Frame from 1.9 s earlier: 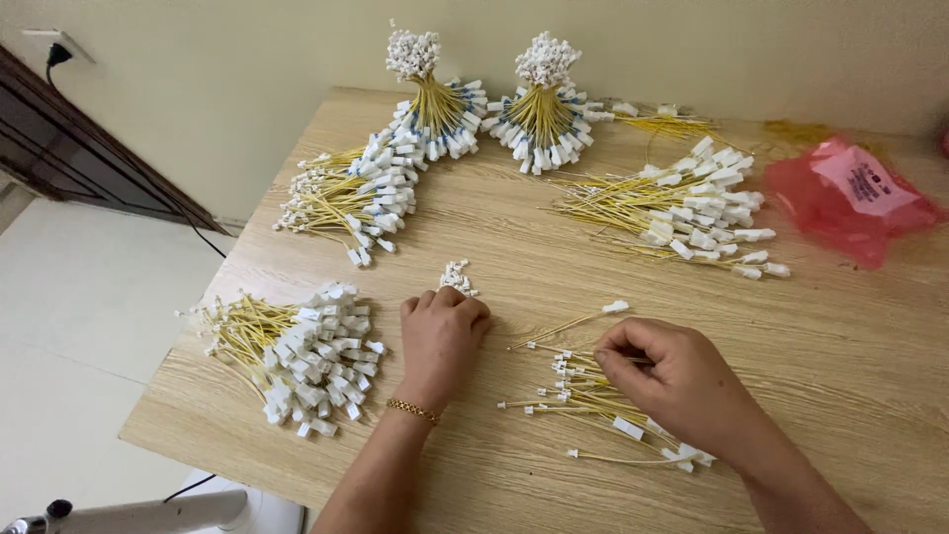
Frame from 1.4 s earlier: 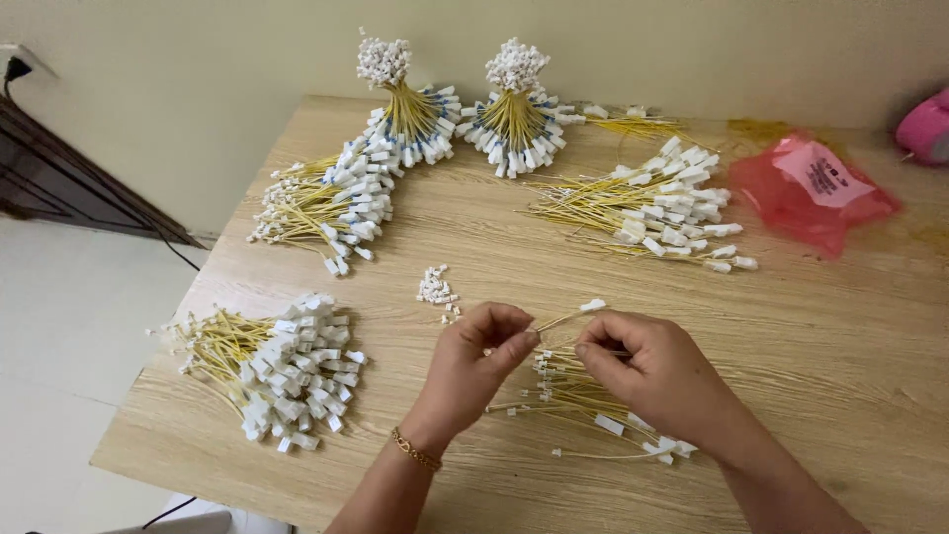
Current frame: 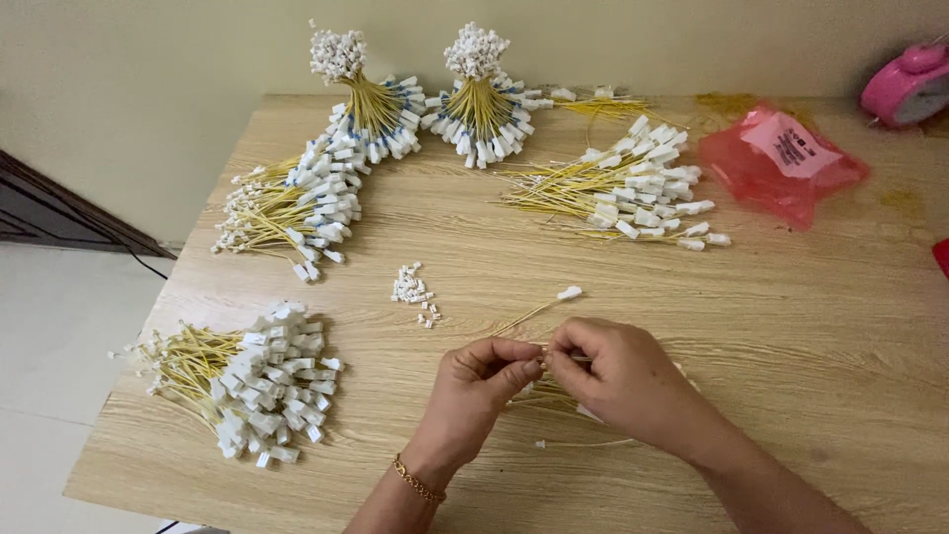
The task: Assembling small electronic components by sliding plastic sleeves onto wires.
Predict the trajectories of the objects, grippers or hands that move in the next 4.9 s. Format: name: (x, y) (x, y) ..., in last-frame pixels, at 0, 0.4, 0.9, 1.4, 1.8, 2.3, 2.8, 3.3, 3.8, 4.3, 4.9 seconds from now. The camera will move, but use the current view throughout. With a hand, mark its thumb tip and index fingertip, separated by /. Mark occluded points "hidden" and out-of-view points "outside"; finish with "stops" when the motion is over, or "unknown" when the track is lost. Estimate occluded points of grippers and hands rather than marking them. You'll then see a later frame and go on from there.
yellow wire with white plug: (531, 313) (531, 313) (564, 307) (601, 319) (571, 335) (569, 338) (572, 338) (587, 348) stops
left hand: (533, 364)/(538, 353) (519, 383)/(523, 371) (515, 311)/(505, 275) (532, 339)/(532, 336) (530, 344)/(526, 341) (518, 335)/(531, 332) (530, 341)/(532, 338) (442, 333)/(440, 323) (421, 319)/(414, 316) (520, 340)/(524, 330) (525, 341)/(537, 333)
right hand: (549, 360)/(553, 358) (563, 328)/(566, 321) (579, 311)/(584, 294) (658, 323)/(669, 305) (563, 347)/(566, 321) (559, 342)/(565, 340) (564, 346)/(563, 346) (560, 354)/(562, 352) (561, 352)/(568, 354) (566, 346)/(569, 353) (567, 347)/(571, 354)

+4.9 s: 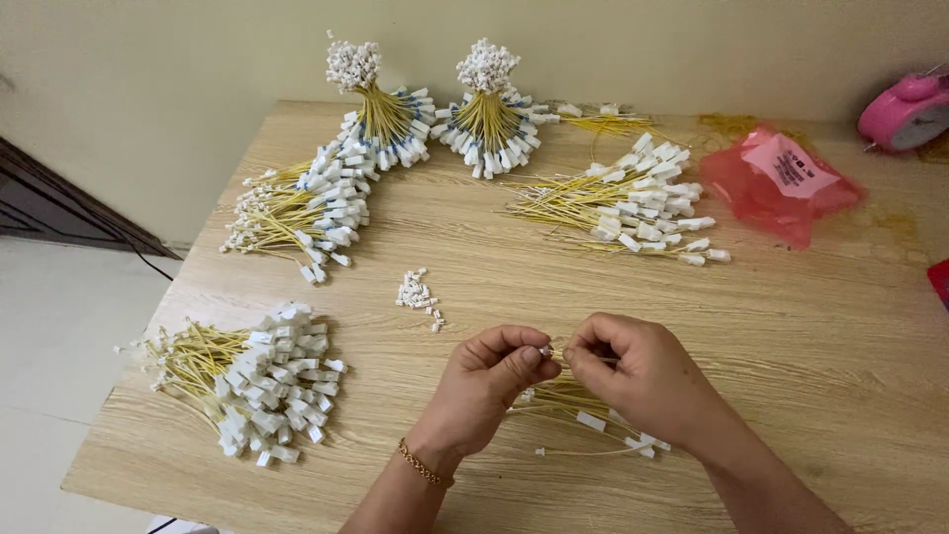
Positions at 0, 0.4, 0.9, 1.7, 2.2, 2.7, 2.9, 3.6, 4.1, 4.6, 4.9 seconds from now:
yellow wire with white plug: (667, 251) (667, 251) (667, 251) (657, 248) (610, 346) (570, 354) (553, 352) (568, 358) (584, 355) stops
left hand: (530, 350)/(542, 342) (530, 352)/(540, 344) (536, 359)/(545, 351) (530, 352)/(527, 325) (574, 359)/(571, 352) (539, 360)/(539, 362) (536, 356)/(540, 357) (539, 357)/(539, 362) (439, 333)/(421, 324) (458, 332)/(455, 330) (533, 354)/(542, 349)
right hand: (572, 357)/(576, 364) (572, 359)/(577, 362) (560, 358)/(562, 357) (712, 268)/(714, 253) (628, 356)/(631, 332) (564, 360)/(565, 336) (553, 359)/(556, 351) (562, 362)/(559, 360) (565, 356)/(566, 354) stops

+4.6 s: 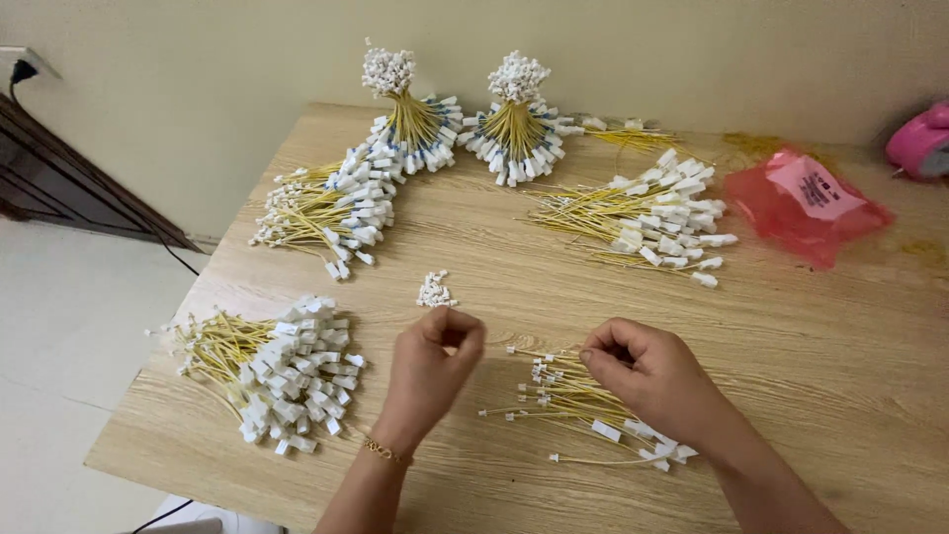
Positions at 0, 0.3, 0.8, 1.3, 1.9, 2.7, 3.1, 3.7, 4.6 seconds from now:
yellow wire with white plug: (655, 266) (655, 266) (655, 266) (655, 266) (655, 266) (655, 266) (662, 268) (645, 286) (623, 353)
left hand: (480, 334)/(477, 332) (555, 360)/(564, 355) (564, 353)/(573, 363) (551, 350)/(567, 349) (559, 356)/(574, 354) (560, 357)/(572, 355) (556, 359)/(558, 343) (577, 367)/(578, 340) (555, 362)/(554, 356)
right hand: (588, 359)/(587, 363) (593, 360)/(592, 365) (590, 359)/(593, 361) (596, 358)/(598, 363) (593, 362)/(599, 364) (585, 359)/(586, 358) (701, 287)/(714, 276) (689, 310)/(697, 297) (681, 366)/(673, 339)

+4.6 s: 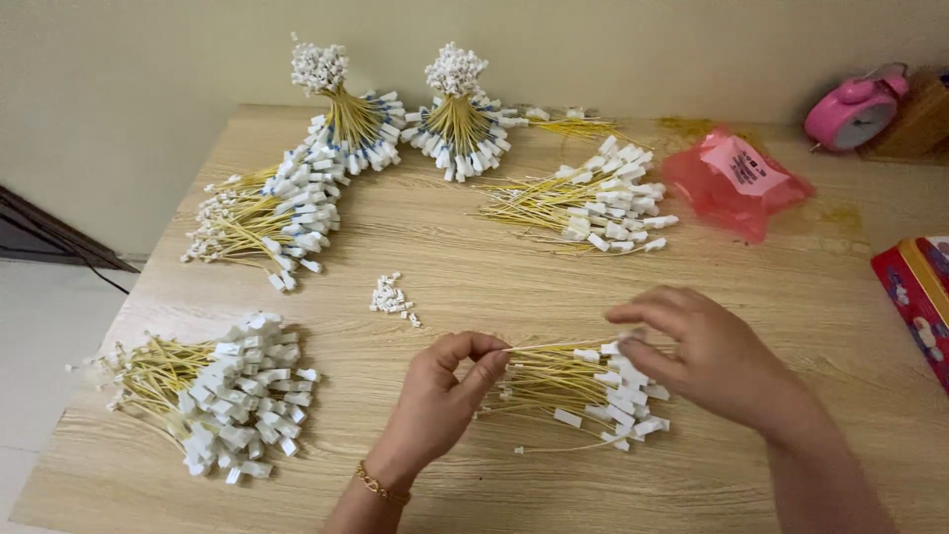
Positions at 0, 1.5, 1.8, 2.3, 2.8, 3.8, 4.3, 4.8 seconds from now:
yellow wire with white plug: (566, 344) (544, 347) (543, 346) (553, 344) (549, 347) (557, 350) stops
left hand: (504, 359)/(504, 353) (419, 333)/(405, 317) (412, 321)/(402, 319) (462, 340)/(464, 330) (503, 348)/(513, 351) (490, 345)/(498, 335) (495, 349)/(500, 341) (502, 357)/(508, 346)
right hand: (624, 351)/(616, 325) (529, 349)/(534, 349) (528, 351)/(526, 346) (532, 345)/(533, 351) (534, 348)/(533, 351) (535, 348)/(540, 352) (535, 351)/(536, 351) (534, 356)/(541, 354)

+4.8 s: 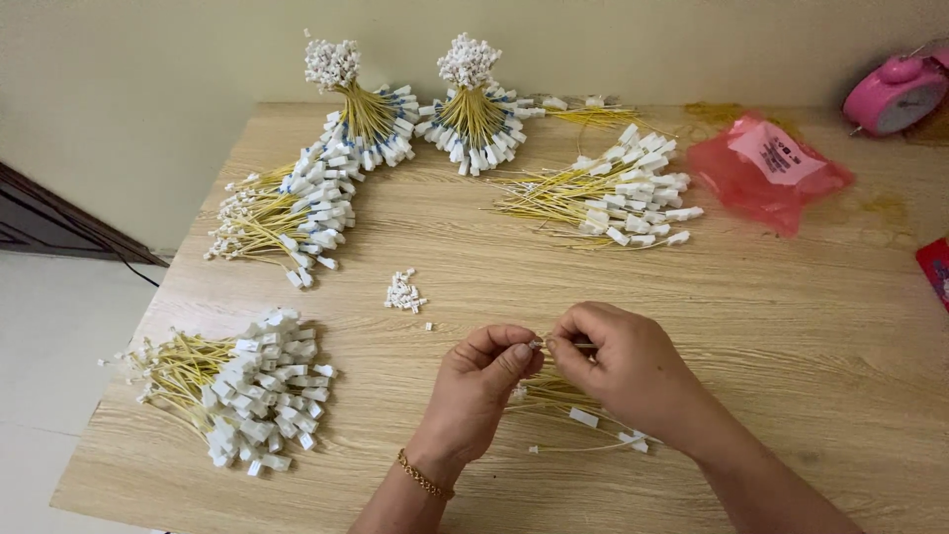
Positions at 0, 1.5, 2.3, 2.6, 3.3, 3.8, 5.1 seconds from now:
yellow wire with white plug: (630, 245) (612, 267) (558, 342) (559, 331) (568, 337) (581, 333) (579, 342)
small white plastic sleeve: (429, 325) (429, 325) (429, 325) (429, 325) (429, 325) (424, 326) (532, 341)
left hand: (522, 349)/(528, 338) (544, 331)/(536, 299) (515, 341)/(516, 340) (503, 334)/(515, 328) (515, 338)/(513, 336) (442, 329)/(435, 318) (524, 342)/(534, 348)
right hand: (554, 348)/(562, 346) (651, 287)/(655, 279) (552, 338)/(554, 317) (537, 335)/(541, 333) (542, 337)/(543, 341) (552, 337)/(555, 338) (552, 343)/(555, 348)

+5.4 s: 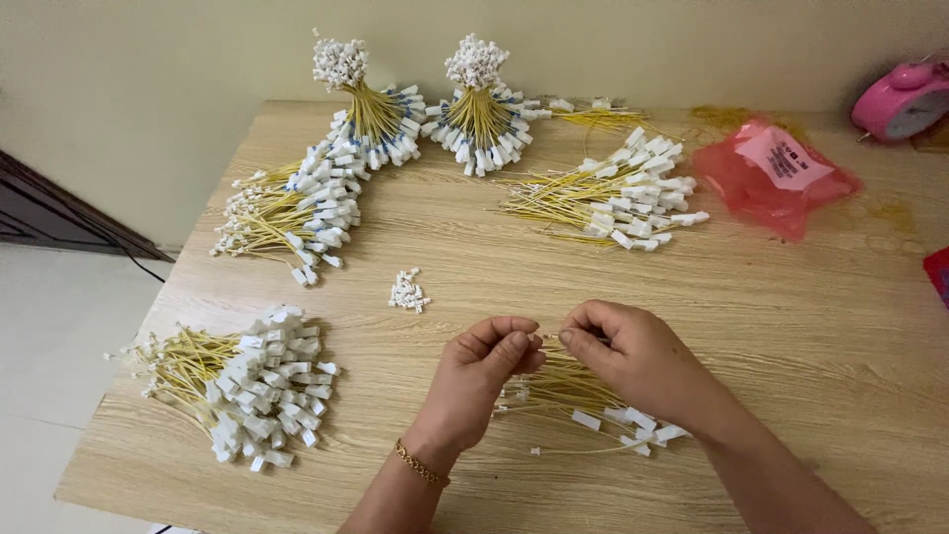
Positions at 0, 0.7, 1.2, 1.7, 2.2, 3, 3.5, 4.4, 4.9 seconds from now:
yellow wire with white plug: (590, 340) (592, 341) (588, 341) (577, 334) (566, 327) stops
yellow wire with white plug: hidden hidden hidden hidden (589, 240) (584, 339) (578, 335) (598, 331) (599, 331)
small white plastic sleeve: (531, 335) (541, 337) (548, 341) (535, 325) (522, 308) stops
left hand: (520, 337)/(534, 330) (527, 339)/(537, 327) (533, 342)/(544, 333) (534, 342)/(539, 334) (538, 310)/(526, 278) (536, 338)/(531, 335) (528, 336)/(542, 337) (437, 301)/(433, 298) (510, 320)/(520, 313)
right hand: (564, 336)/(566, 344) (564, 338)/(570, 346) (563, 342)/(568, 346) (589, 288)/(599, 288) (622, 262)/(633, 250) (596, 326)/(593, 295) (558, 335)/(559, 331) (572, 332)/(574, 335) (573, 333)/(577, 339)

